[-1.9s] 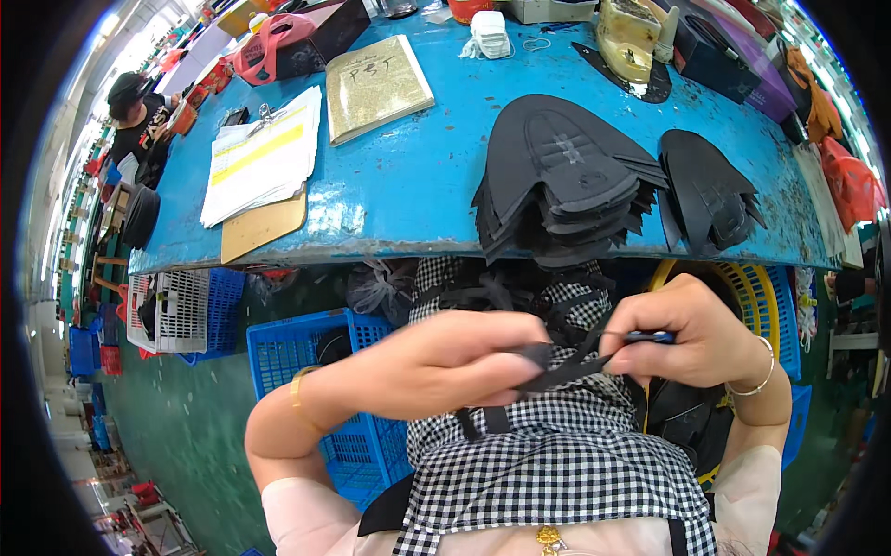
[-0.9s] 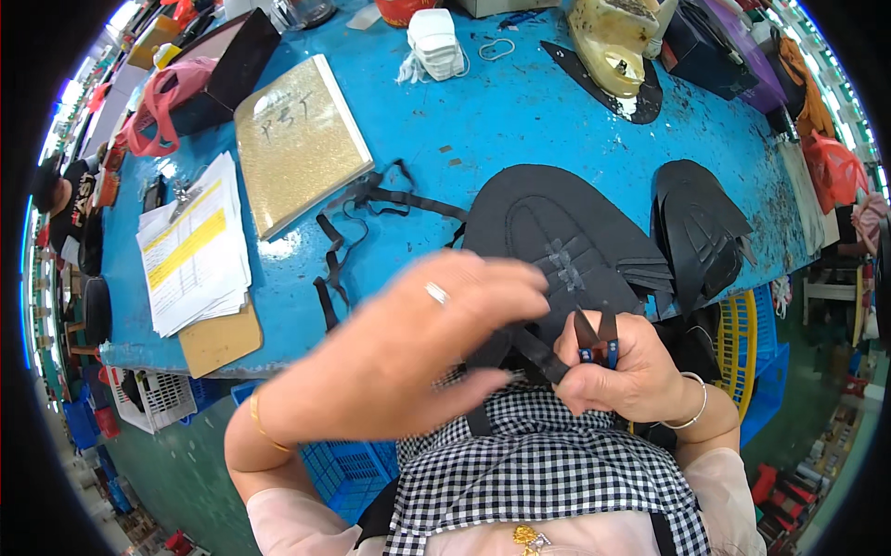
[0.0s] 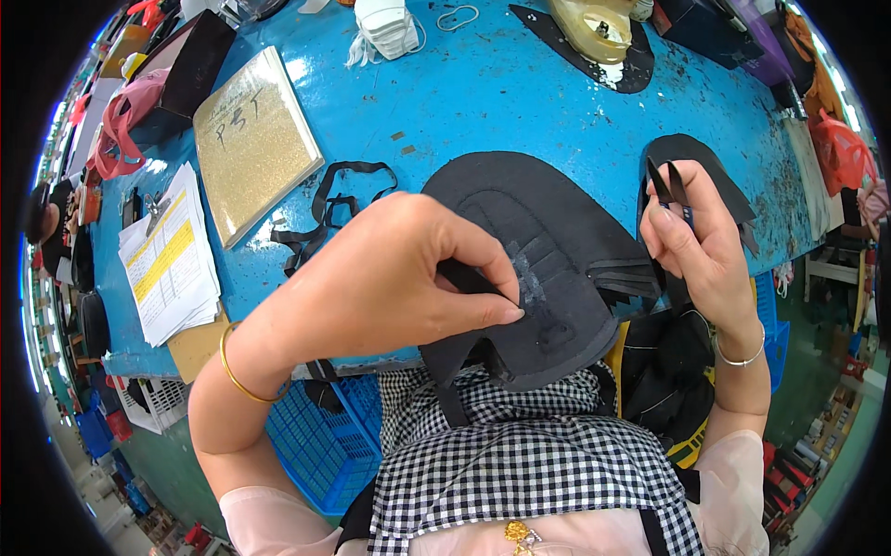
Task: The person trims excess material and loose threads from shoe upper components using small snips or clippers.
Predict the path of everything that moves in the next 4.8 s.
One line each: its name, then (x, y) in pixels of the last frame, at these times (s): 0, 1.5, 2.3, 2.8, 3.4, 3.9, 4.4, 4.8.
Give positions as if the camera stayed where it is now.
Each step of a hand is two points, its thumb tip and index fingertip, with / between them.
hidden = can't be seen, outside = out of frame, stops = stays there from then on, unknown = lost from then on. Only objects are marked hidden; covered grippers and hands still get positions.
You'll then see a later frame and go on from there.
black ribbon tape: (331, 206) (326, 215) (328, 182) (328, 179) (324, 188) (326, 188) (311, 247) (315, 345)
blue thread snips: (674, 200) (573, 320) (559, 302) (544, 236) (543, 236) (568, 216) (480, 332) (525, 319)
black shoe upper, dark stitching: (526, 264) (526, 264) (526, 264) (526, 264) (526, 264) (526, 264) (526, 264) (689, 182)
left hand: (499, 312)/(494, 300) (512, 294)/(503, 271) (486, 252)/(490, 232) (475, 246)/(484, 232) (478, 242)/(481, 230) (481, 239)/(481, 225) (393, 122)/(403, 106) (495, 274)/(491, 255)
right hand: (652, 211)/(645, 195) (587, 304)/(590, 289) (576, 271)/(578, 260) (542, 256)/(563, 227) (540, 255)/(557, 229) (541, 242)/(557, 220) (530, 316)/(518, 270) (755, 179)/(740, 168)

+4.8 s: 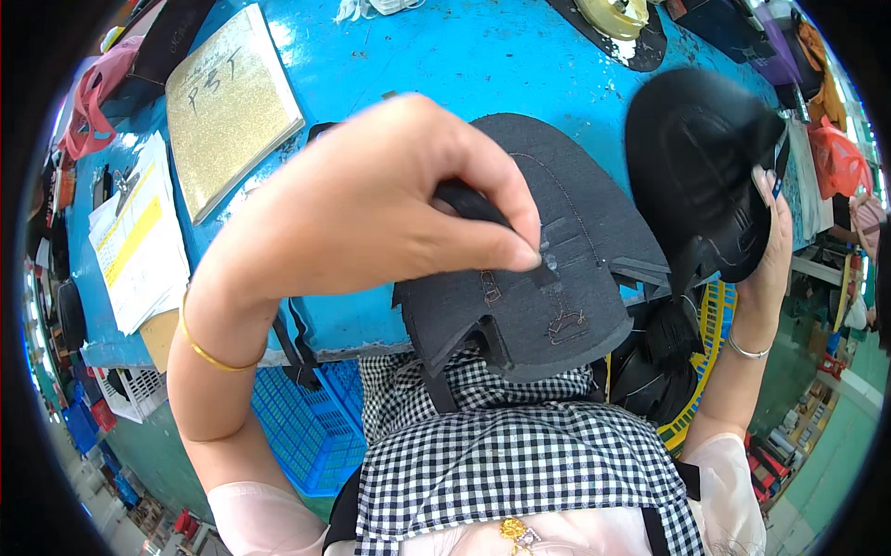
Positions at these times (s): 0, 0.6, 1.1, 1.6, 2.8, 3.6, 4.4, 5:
black ribbon tape: (295, 334) (318, 155) (324, 131) (325, 128) (314, 147) (327, 130) (303, 329) (324, 199)
blue thread snips: (529, 302) (609, 280) (579, 270) (572, 213) (769, 205) (582, 288) (597, 210) (482, 286)
left hand: (507, 251)/(502, 230) (526, 259)/(519, 248) (507, 228)/(501, 195) (503, 211)/(504, 191) (526, 267)/(523, 255) (514, 231)/(506, 212) (507, 196)/(511, 184) (447, 31)/(442, 34)
right hand: (766, 176)/(751, 163) (617, 286)/(621, 270) (598, 270)/(604, 254) (568, 229)/(587, 197) (762, 209)/(752, 197) (599, 296)/(608, 280) (590, 231)/(611, 205) (524, 290)/(534, 258)

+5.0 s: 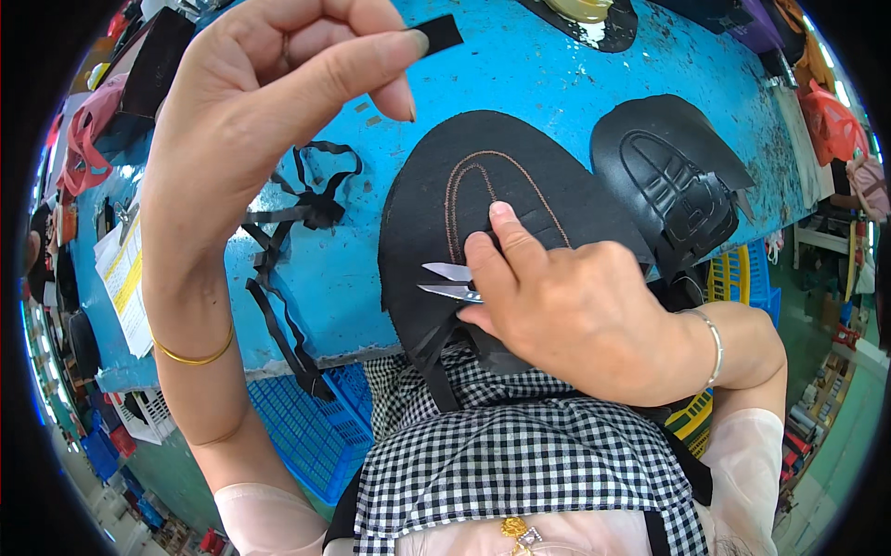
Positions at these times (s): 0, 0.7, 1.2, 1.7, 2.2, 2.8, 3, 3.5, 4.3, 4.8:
black ribbon tape: (290, 217) (301, 163) (300, 154) (293, 339) (288, 335) (277, 329) (298, 159) (303, 149) (292, 339) (292, 224)
blue thread snips: (462, 284) (769, 178) (572, 311) (553, 225) (549, 224) (723, 140) (773, 169) (555, 277) (535, 208) (455, 306)
black shoe upper, dark stitching: hidden (514, 251) (514, 251) (514, 251) (514, 251) (641, 134) (662, 168) stops
left hand: (379, 43)/(381, 46) (511, 262)/(504, 245) (494, 232)/(485, 209) (480, 207)/(482, 188) (463, 173)/(460, 159) (467, 180)/(456, 163) (501, 264)/(497, 250) (490, 234)/(476, 203) (467, 209)/(475, 190) (413, 88)/(427, 81)
right hand: (505, 285)/(511, 252) (762, 189)/(752, 172) (589, 300)/(600, 281) (560, 228)/(570, 198) (556, 243)/(557, 203) (687, 162)/(673, 138) (767, 180)/(751, 162) (580, 276)/(589, 259) (535, 227)/(557, 197) (508, 288)/(504, 253)

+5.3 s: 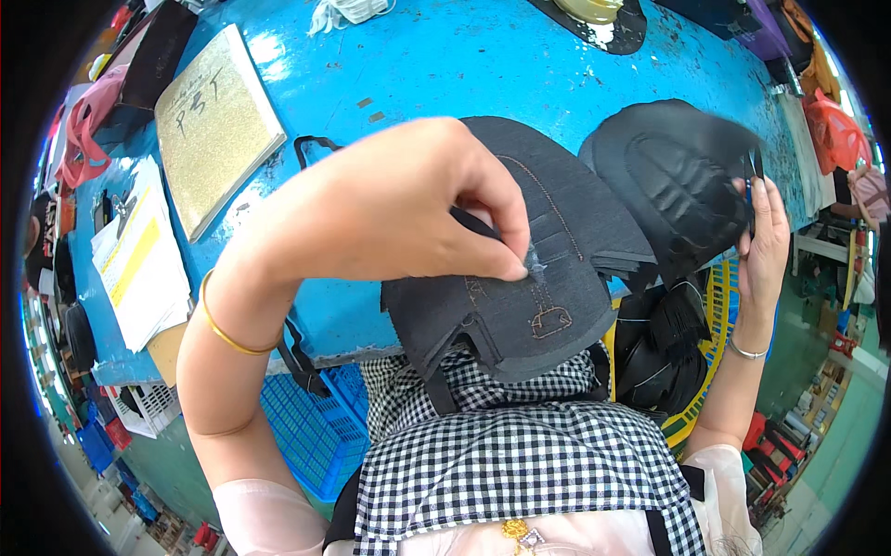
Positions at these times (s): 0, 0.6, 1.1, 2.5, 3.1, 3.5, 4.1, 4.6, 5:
black ribbon tape: (301, 153) (308, 142) (308, 138) (286, 243) (314, 162) (310, 156) (310, 151) (289, 254) (308, 321)
blue thread snips: (755, 178) (564, 290) (551, 233) (521, 235) (701, 220) (578, 285) (527, 215) (462, 318) (522, 295)
black shoe upper, orange buckle stitching: hidden hidden hidden hidden (514, 255) (514, 255) (514, 255) (514, 255) (697, 155)
left hand: (498, 262)/(491, 247) (501, 230)/(483, 203) (494, 216)/(494, 196) (420, 90)/(406, 98) (509, 268)/(507, 250) (487, 237)/(482, 211) (480, 220)/(477, 204) (430, 135)/(434, 126) (479, 243)/(475, 225)
right hand: (761, 188)/(745, 175) (587, 289)/(596, 273) (563, 243)/(572, 218) (539, 237)/(538, 206) (687, 220)/(686, 195) (584, 283)/(590, 264) (533, 232)/(556, 201) (516, 301)/(503, 263) (763, 180)/(753, 162)

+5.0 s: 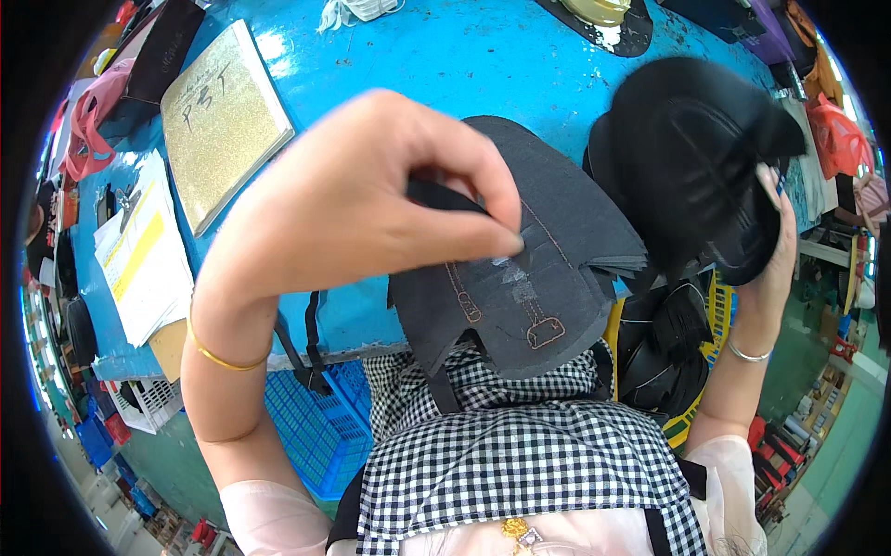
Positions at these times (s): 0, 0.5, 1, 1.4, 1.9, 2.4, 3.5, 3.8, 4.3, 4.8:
black ribbon tape: (312, 320) (321, 196) (311, 316) (311, 318) (315, 282) (313, 324) (333, 325) (330, 323) (322, 275) (335, 307)
blue thread snips: (526, 294) (597, 264) (544, 272) (535, 222) (460, 328) (783, 192) (534, 246) (547, 219) (457, 315) (496, 301)
black shoe upper, orange buckle stitching: (699, 156) (658, 161) (658, 161) (658, 161) (658, 161) hidden hidden hidden hidden hidden
black shoe upper, orange stitching: (518, 259) (518, 259) (518, 259) (518, 259) (518, 259) (712, 160) (673, 160) (673, 160) (673, 160) hidden
black shoe upper, dark stitching: hidden hidden hidden hidden hidden (507, 261) (507, 261) (507, 261) (507, 261) (716, 157)
left hand: (484, 241)/(481, 224) (492, 270)/(494, 252) (468, 240)/(472, 218) (467, 234)/(469, 218) (432, 154)/(438, 139) (479, 239)/(468, 225) (477, 239)/(472, 221) (474, 231)/(467, 217) (444, 149)/(446, 142) (493, 225)/(486, 212)
right hand: (764, 181)/(754, 163) (614, 261)/(614, 244) (560, 267)/(570, 251) (546, 240)/(563, 206) (516, 310)/(508, 271) (766, 196)/(756, 168) (556, 250)/(564, 234) (548, 243)/(566, 208) (512, 303)/(506, 265) (765, 179)/(754, 157)

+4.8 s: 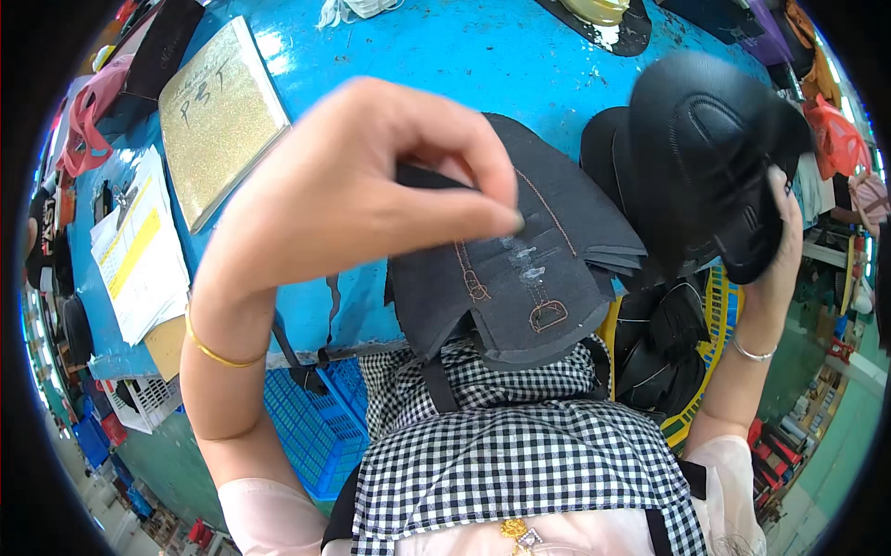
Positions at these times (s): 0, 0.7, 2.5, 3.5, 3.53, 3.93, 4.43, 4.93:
black ribbon tape: (334, 299) (346, 294) (340, 299) (353, 297) (352, 298) (356, 290) (339, 273) (365, 305)
blue thread snips: (495, 297) (546, 277) (795, 194) (550, 234) (553, 228) (559, 210) (469, 277) (759, 166)
black shoe upper, dark stitching: (713, 156) (676, 164) hidden hidden hidden hidden hidden hidden
black shoe upper, orange stitching: hidden hidden (504, 248) (504, 248) (504, 248) (504, 248) (504, 248) (672, 150)
left hand: (493, 219)/(486, 206) (481, 226)/(474, 202) (500, 262)/(499, 251) (479, 210)/(480, 197) (476, 212)/(478, 200) (477, 210)/(476, 201) (437, 114)/(439, 119) (481, 196)/(466, 188)
right hand: (762, 178)/(751, 157) (577, 268)/(588, 256) (781, 198)/(771, 181) (555, 246)/(565, 221) (554, 248)/(567, 220) (551, 225)/(570, 199) (519, 277)/(520, 256) (721, 165)/(709, 158)

